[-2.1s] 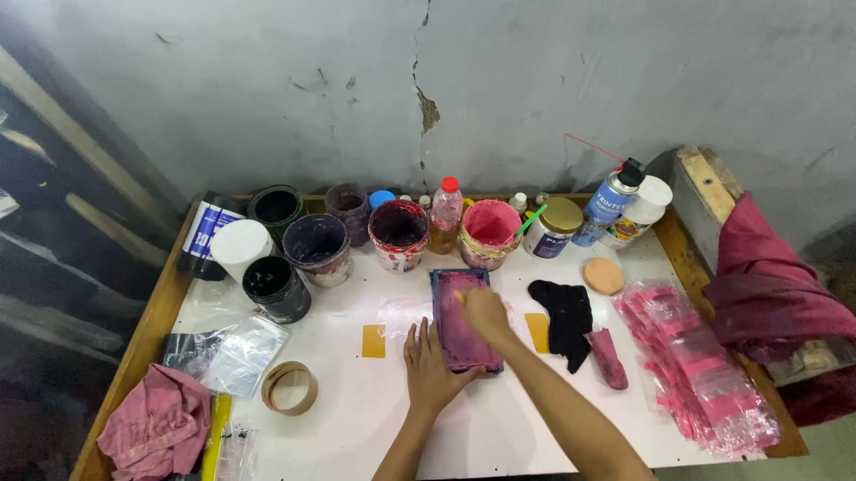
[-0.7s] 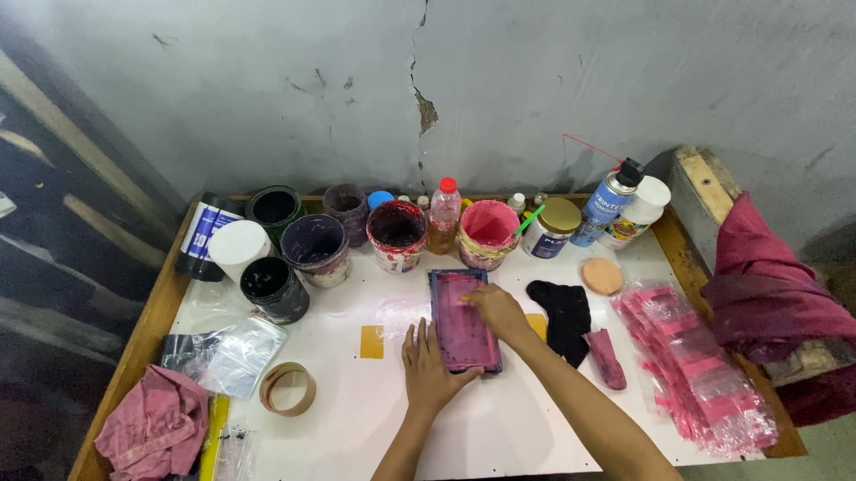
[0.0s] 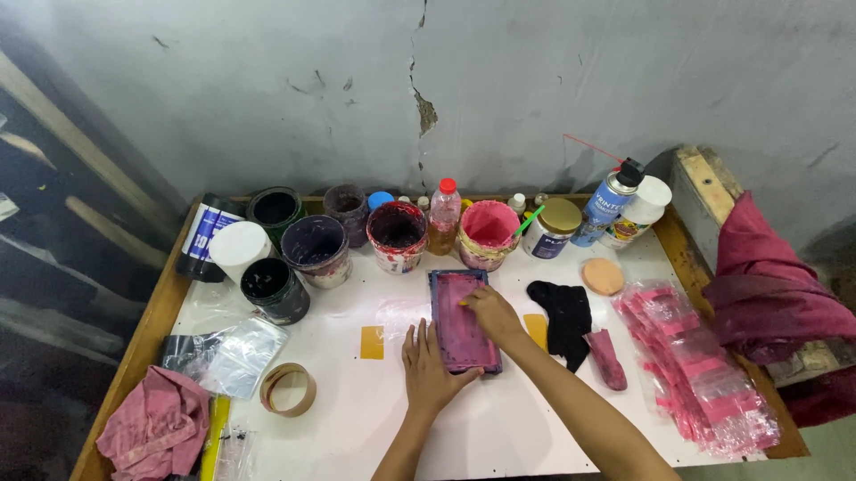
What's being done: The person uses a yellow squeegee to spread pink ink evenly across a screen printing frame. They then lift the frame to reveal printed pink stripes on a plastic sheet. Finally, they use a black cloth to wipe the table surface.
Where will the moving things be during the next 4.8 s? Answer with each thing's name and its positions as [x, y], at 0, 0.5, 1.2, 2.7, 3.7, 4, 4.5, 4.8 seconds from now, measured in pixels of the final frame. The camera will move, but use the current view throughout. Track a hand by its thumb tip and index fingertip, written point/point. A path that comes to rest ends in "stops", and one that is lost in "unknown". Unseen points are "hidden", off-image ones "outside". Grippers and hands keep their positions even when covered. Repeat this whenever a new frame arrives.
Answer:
yellow squeegee: [465, 303] [462, 297] [454, 277] [465, 304] [469, 342] [470, 359] [467, 345] [462, 300]
right hand: [470, 307]/[459, 299] [472, 302]/[465, 308] [457, 284]/[450, 283] [467, 310]/[458, 311] [478, 359]/[466, 343] [484, 364]/[468, 359] [463, 342]/[459, 338] [457, 301]/[453, 297]

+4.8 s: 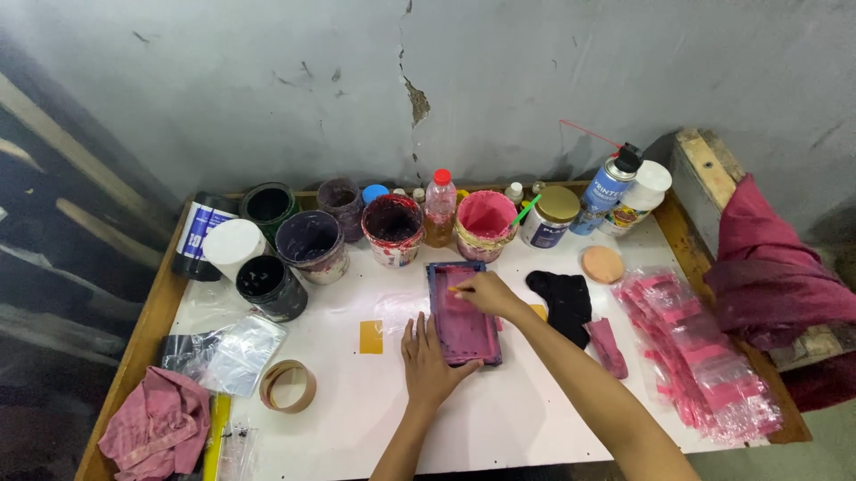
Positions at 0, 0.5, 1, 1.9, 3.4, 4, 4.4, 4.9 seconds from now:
yellow squeegee: [459, 294] [449, 286] [455, 346] [451, 296] [464, 313] [471, 353] [469, 343] [469, 306]
right hand: [454, 295]/[450, 291] [450, 289]/[441, 284] [466, 360]/[450, 348] [461, 300]/[445, 292] [475, 319]/[461, 313] [480, 354]/[468, 349] [465, 345]/[460, 338] [472, 304]/[471, 307]

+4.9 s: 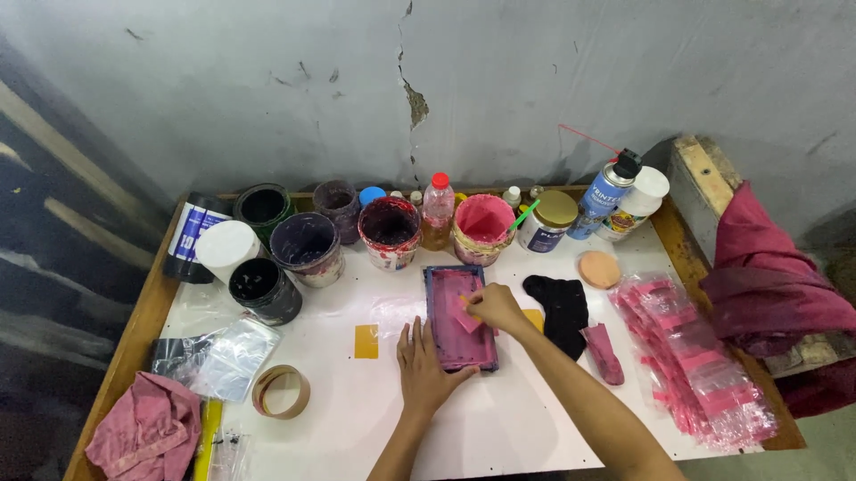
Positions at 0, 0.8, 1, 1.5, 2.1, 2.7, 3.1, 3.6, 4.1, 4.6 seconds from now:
yellow squeegee: [465, 311] [457, 288] [449, 291] [450, 275] [447, 272] [445, 294] [448, 302] [455, 303] [445, 309] [454, 282]
right hand: [469, 309]/[467, 312] [467, 295]/[462, 298] [453, 299]/[453, 300] [456, 284]/[457, 282] [450, 276]/[455, 275] [443, 292]/[453, 298] [454, 310]/[458, 319] [462, 310]/[463, 311] [447, 313]/[452, 314] [451, 284]/[464, 293]

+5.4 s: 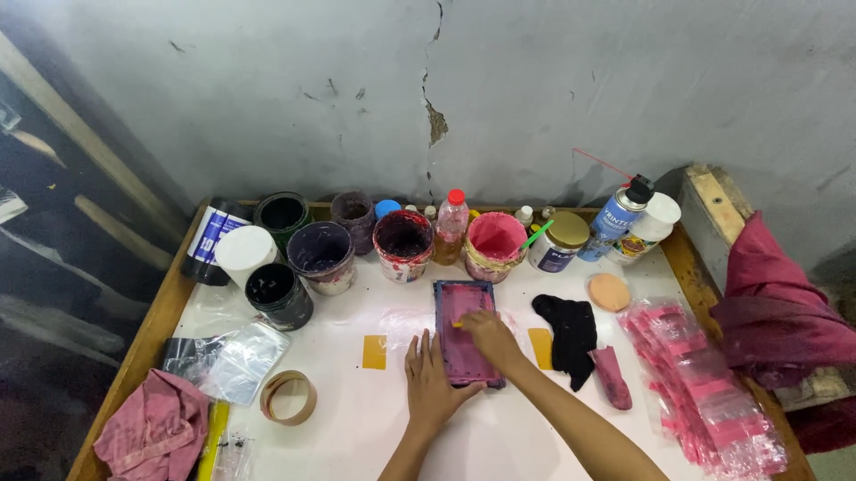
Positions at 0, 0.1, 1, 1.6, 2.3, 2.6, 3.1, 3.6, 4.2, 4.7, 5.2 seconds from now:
yellow squeegee: [459, 325] [459, 334] [450, 289] [452, 334] [464, 315] [464, 292] [471, 336] [476, 373] [447, 381] stops
left hand: [486, 383]/[435, 332] [485, 382]/[435, 332] [485, 382]/[435, 332] [485, 383]/[435, 331] [486, 383]/[435, 332] [487, 382]/[435, 332] [486, 383]/[436, 333] [482, 385]/[434, 332] [478, 390]/[425, 333] [452, 341]/[434, 337] [442, 340]/[437, 343]
right hand: [468, 330]/[455, 322] [470, 341]/[455, 334] [452, 291]/[448, 290] [461, 340]/[449, 335] [466, 320]/[462, 325] [470, 294]/[464, 298] [477, 342]/[467, 336] [481, 380]/[472, 370] [497, 346]/[499, 335] [512, 347]/[514, 326] [510, 345]/[511, 329]

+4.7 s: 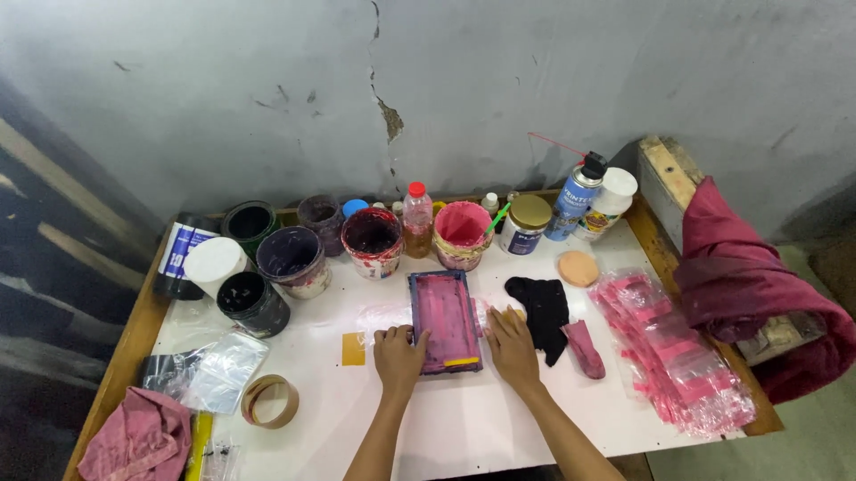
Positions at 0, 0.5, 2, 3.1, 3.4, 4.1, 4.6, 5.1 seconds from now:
yellow squeegee: [460, 359] [460, 359] [460, 359] [460, 359] [460, 359] [460, 359] [419, 368] [417, 364]
screen printing frame with pink ink: [445, 322] [444, 321] [403, 332] [408, 326] stops
left hand: [428, 331]/[412, 329] [419, 331]/[415, 334] [373, 341]/[371, 347] [381, 335]/[377, 336] [381, 335]/[377, 336] [388, 336]/[377, 336] [409, 389]/[372, 346] [438, 373]/[368, 347]
right hand: [486, 330]/[487, 310] [485, 329]/[485, 313] [486, 330]/[490, 311] [488, 330]/[492, 310] [488, 330]/[492, 310] [488, 330]/[493, 310] [418, 388]/[416, 360] [413, 364]/[411, 366]

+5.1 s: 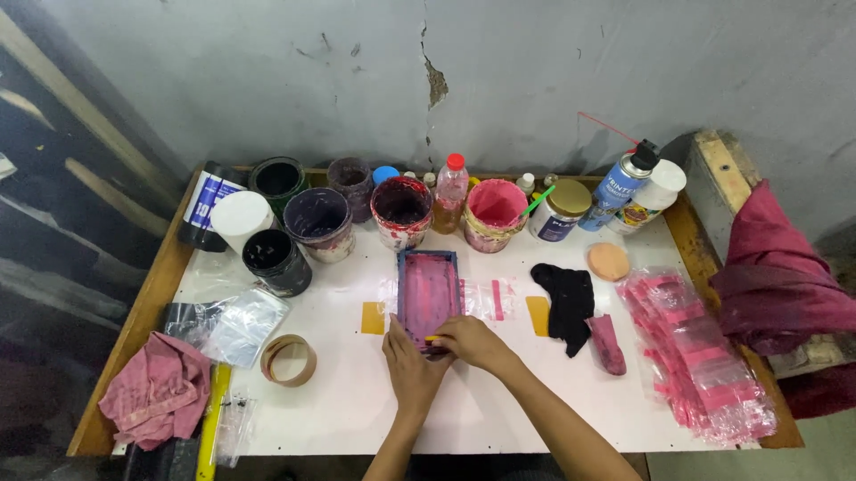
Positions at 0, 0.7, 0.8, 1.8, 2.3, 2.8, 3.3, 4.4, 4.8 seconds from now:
yellow squeegee: [436, 339] [432, 316] [433, 301] [416, 289] [410, 290] [410, 292] [418, 289] [413, 275] [411, 265]
right hand: [434, 340]/[430, 342] [429, 305]/[455, 312] [430, 289]/[435, 298] [429, 298]/[426, 304] [426, 295]/[422, 296] [428, 301]/[424, 308] [434, 297]/[429, 301] [425, 285]/[422, 291] [422, 273]/[422, 276]

